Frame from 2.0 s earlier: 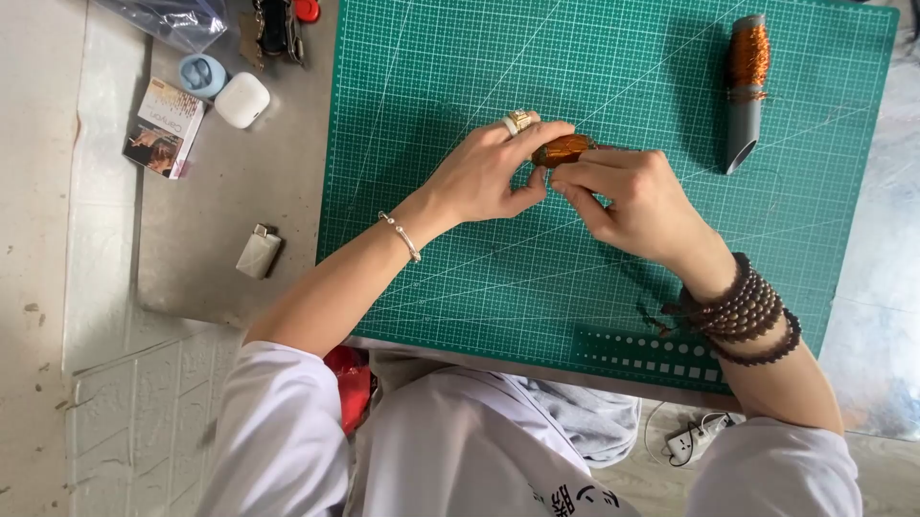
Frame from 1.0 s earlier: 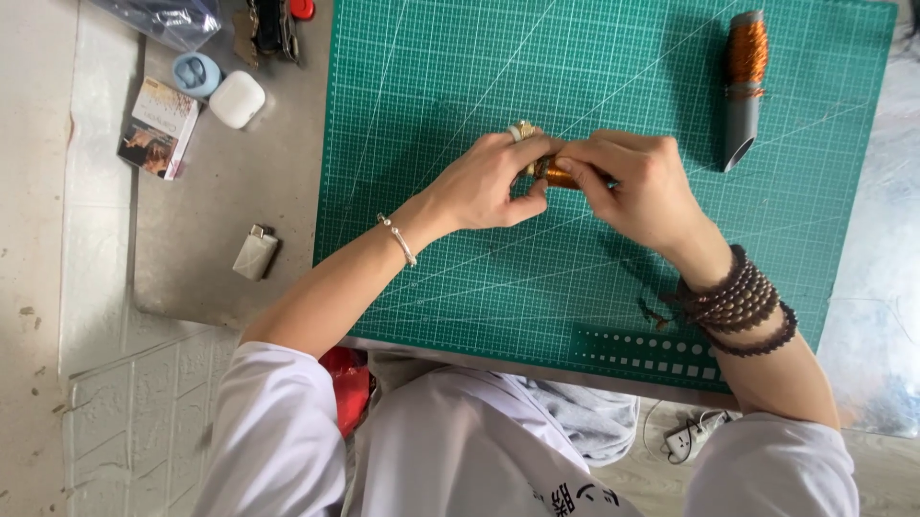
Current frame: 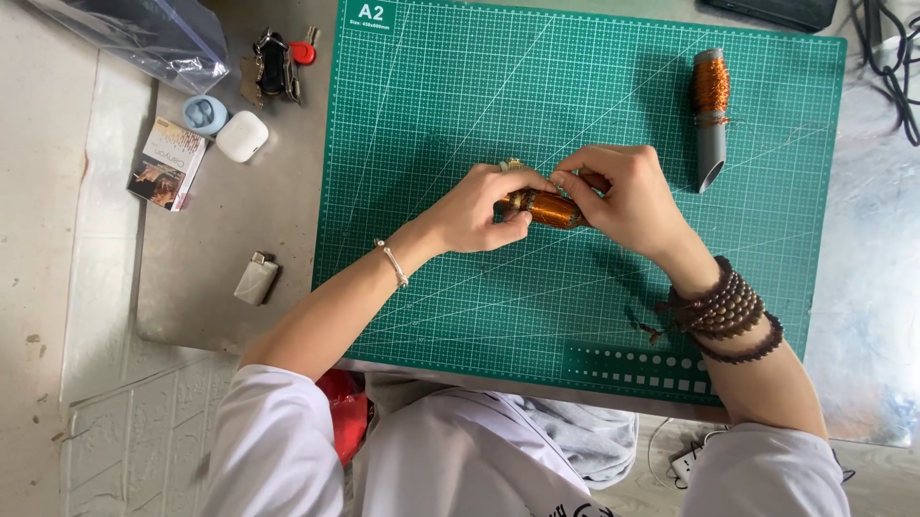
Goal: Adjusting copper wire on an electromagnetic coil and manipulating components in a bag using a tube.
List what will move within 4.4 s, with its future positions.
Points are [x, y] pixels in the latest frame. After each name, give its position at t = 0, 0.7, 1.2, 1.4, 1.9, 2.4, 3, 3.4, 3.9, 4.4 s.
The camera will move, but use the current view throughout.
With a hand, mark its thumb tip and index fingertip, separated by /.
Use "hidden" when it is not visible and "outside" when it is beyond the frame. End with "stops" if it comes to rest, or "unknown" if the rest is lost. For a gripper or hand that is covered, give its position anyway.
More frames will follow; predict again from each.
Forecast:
copper-wound motor armature coil: [551, 210] [549, 211] [550, 215] [549, 212] [547, 204] [543, 200] [548, 216] [547, 207] [541, 196] [541, 192]
thin copper wire strand: hidden [570, 162] [581, 148] [589, 141] [601, 135] [605, 144] [604, 144] [602, 143] [630, 115] [620, 123]
right hand: [561, 172]/[556, 178] [576, 156]/[566, 161] [589, 144]/[580, 149] [597, 138]/[587, 143] [605, 135]/[597, 136] [607, 138]/[604, 141] [608, 136]/[603, 137] [603, 136]/[602, 135] [640, 110]/[628, 115] [536, 198]/[533, 163]

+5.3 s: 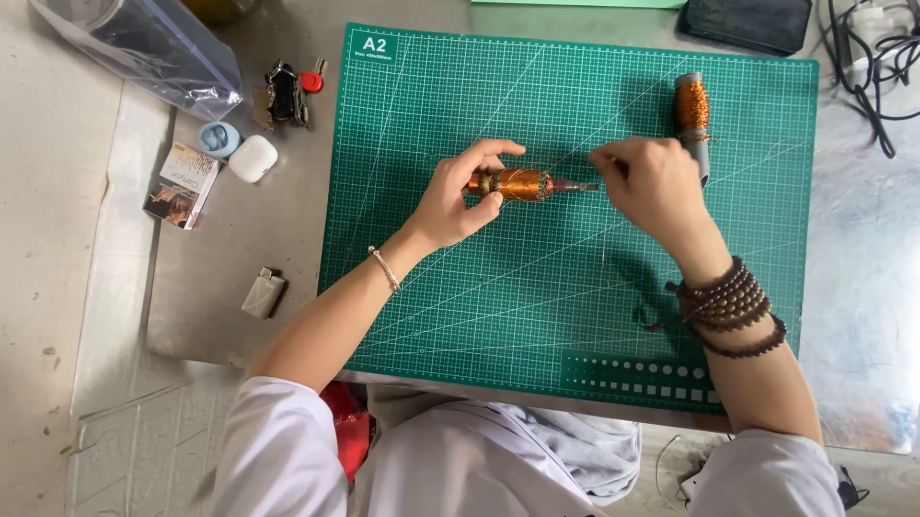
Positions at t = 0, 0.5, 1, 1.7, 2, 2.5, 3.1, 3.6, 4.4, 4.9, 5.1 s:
copper-wound motor armature coil: [522, 184] [528, 188] [541, 217] [534, 205] [528, 192] [532, 196] [540, 211] [525, 175] [530, 184] [527, 200] [527, 201]
thin copper wire strand: [594, 157] hidden hidden hidden hidden hidden hidden [514, 205] [531, 201] stops
left hand: [500, 204]/[519, 156] [509, 205]/[525, 175] [521, 231]/[545, 202] [512, 219]/[532, 183] [508, 205]/[521, 175] [513, 214]/[523, 177] [517, 223]/[531, 189] [506, 195]/[506, 164] [514, 203]/[515, 173] [516, 218]/[524, 188] [515, 217]/[522, 189]
right hand: [601, 160]/[597, 159] [571, 179]/[568, 131] [549, 193]/[524, 200] [535, 201]/[528, 196] [537, 205]/[524, 197] [532, 205]/[523, 199] [531, 209]/[528, 203] [517, 209]/[510, 209] [536, 199]/[530, 204] stops

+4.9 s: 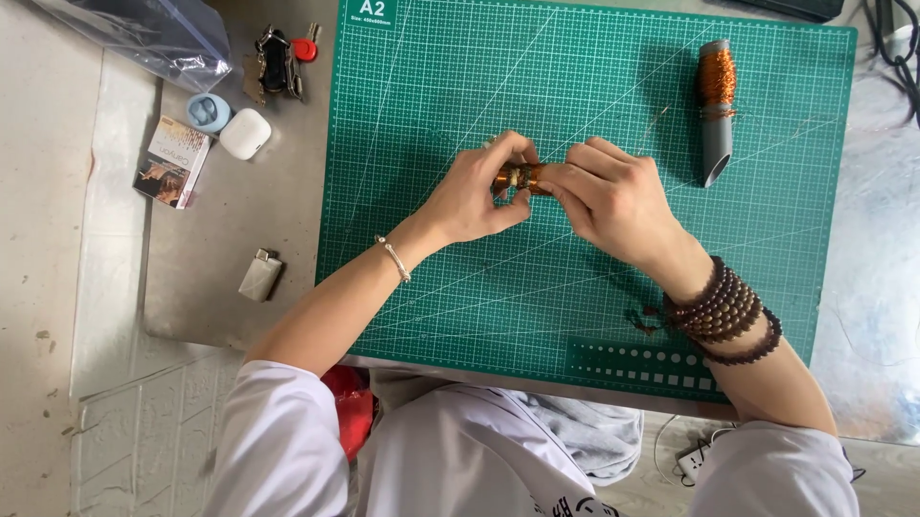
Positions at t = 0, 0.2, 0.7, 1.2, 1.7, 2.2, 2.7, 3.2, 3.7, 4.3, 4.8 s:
copper-wound motor armature coil: [538, 178] [538, 179] [540, 183] [543, 185] [540, 183] [537, 185] [545, 192] [551, 197] stops
thin copper wire strand: [543, 178] [542, 178] [541, 175] [544, 170] [543, 169] [544, 172] [548, 166] [552, 167] [551, 166] [559, 164] [559, 170]
left hand: [525, 198]/[534, 165] [524, 197]/[533, 167] [528, 199]/[535, 165] [529, 202]/[536, 168] [527, 201]/[540, 168] [527, 201]/[540, 174] [529, 210]/[541, 179] stops
right hand: [548, 174]/[542, 182] [544, 173]/[545, 182] [540, 168]/[546, 179] [549, 169]/[548, 178] [551, 169]/[548, 177] [557, 171]/[555, 192] [558, 165]/[554, 178] [557, 162]/[552, 169] [558, 164]/[552, 169] [563, 163]/[559, 166] [564, 168]/[559, 172]

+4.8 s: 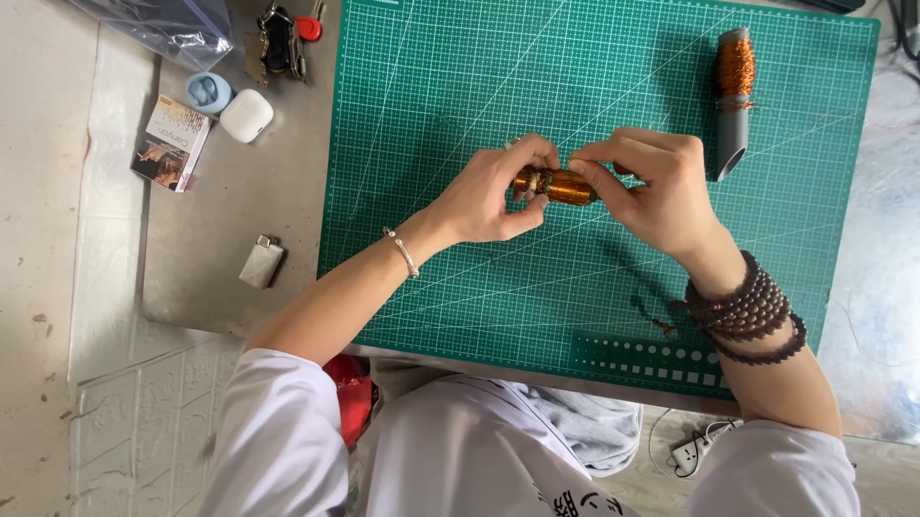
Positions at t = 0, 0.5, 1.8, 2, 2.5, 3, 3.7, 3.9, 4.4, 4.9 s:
copper-wound motor armature coil: [568, 187] [569, 192] [580, 207] [581, 208] [581, 209] [578, 195] [574, 198] [574, 198] [559, 159] [524, 110]
thin copper wire strand: [572, 161] [576, 160] [570, 171] [572, 169] [572, 166] [578, 149] [574, 156] [573, 155] [537, 228] [535, 221]
left hand: [543, 204]/[555, 173] [543, 209]/[557, 177] [548, 225]/[563, 192] [549, 222]/[567, 187] [548, 224]/[570, 186] [546, 210]/[562, 164] [549, 211]/[569, 182] [548, 213]/[568, 182] [539, 174]/[547, 148] [501, 123]/[507, 101]
right hand: [577, 159]/[572, 162] [583, 155]/[576, 164] [570, 176]/[565, 174] [572, 174]/[569, 168] [571, 171]/[567, 165] [580, 147]/[581, 146] [582, 153]/[581, 160] [584, 150]/[581, 159] [550, 218]/[542, 225] [549, 210]/[549, 228]

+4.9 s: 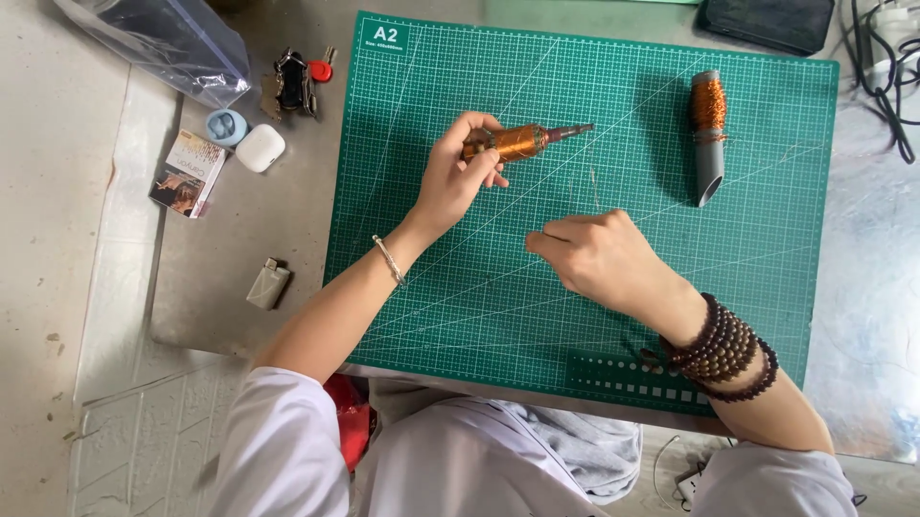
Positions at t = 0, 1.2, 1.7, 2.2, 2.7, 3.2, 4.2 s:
copper-wound motor armature coil: [517, 142] [538, 164] [516, 140] [524, 175] [509, 142] [531, 174] [529, 170]
thin copper wire strand: [529, 243] [558, 225] [554, 231] [678, 100] [712, 166] [746, 233] [746, 233]
gray pipe wrapped with copper wire: [709, 136] [709, 136] [709, 136] [709, 136] [712, 114] [714, 137] [714, 137]
left hand: [496, 153]/[502, 134] [522, 183]/[525, 153] [500, 155]/[505, 132] [505, 176]/[528, 165] [497, 156]/[505, 139] [518, 184]/[527, 166] [493, 156]/[501, 130]
right hand: [542, 232]/[542, 249] [575, 210]/[574, 228] [565, 229]/[559, 239] [681, 87]/[673, 102] [634, 166]/[634, 107] [548, 181]/[540, 178] [538, 189]/[534, 155]

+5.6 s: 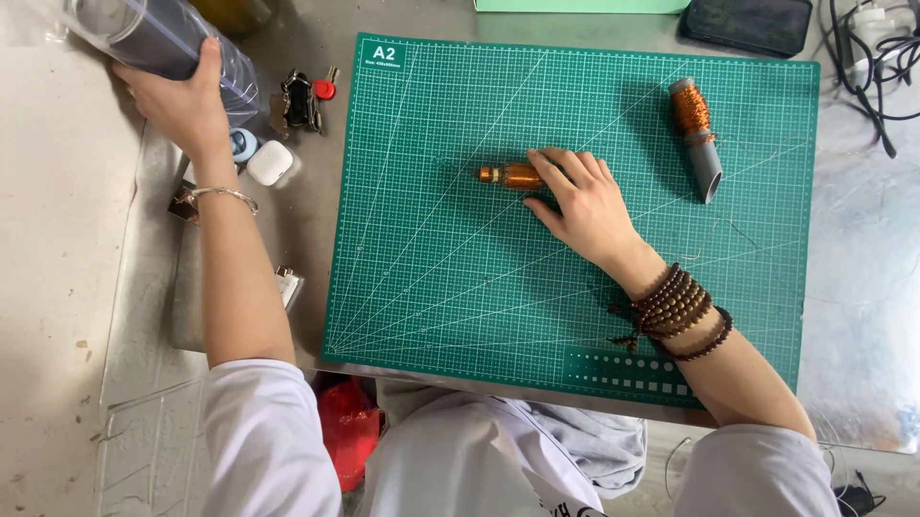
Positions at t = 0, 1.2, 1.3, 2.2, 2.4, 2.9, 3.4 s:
lidded drink cup in clear plastic bag: [165, 43] [102, 23] [84, 22] [547, 259] [565, 262] [577, 280] [561, 286]
pale purple straw: hidden hidden hidden [537, 307] [554, 310] [573, 349] [550, 350]
left hand: [209, 40]/[135, 52] [170, 27]/[117, 26] [153, 27]/[77, 17] [550, 340]/[525, 230] [544, 353]/[527, 226] [561, 350]/[574, 340] [540, 350]/[557, 341]
right hand: [524, 201]/[530, 153] [526, 203]/[532, 153] [523, 202]/[531, 150] [528, 324]/[541, 259] [533, 328]/[559, 238] [527, 343]/[540, 263] [546, 340]/[558, 244]

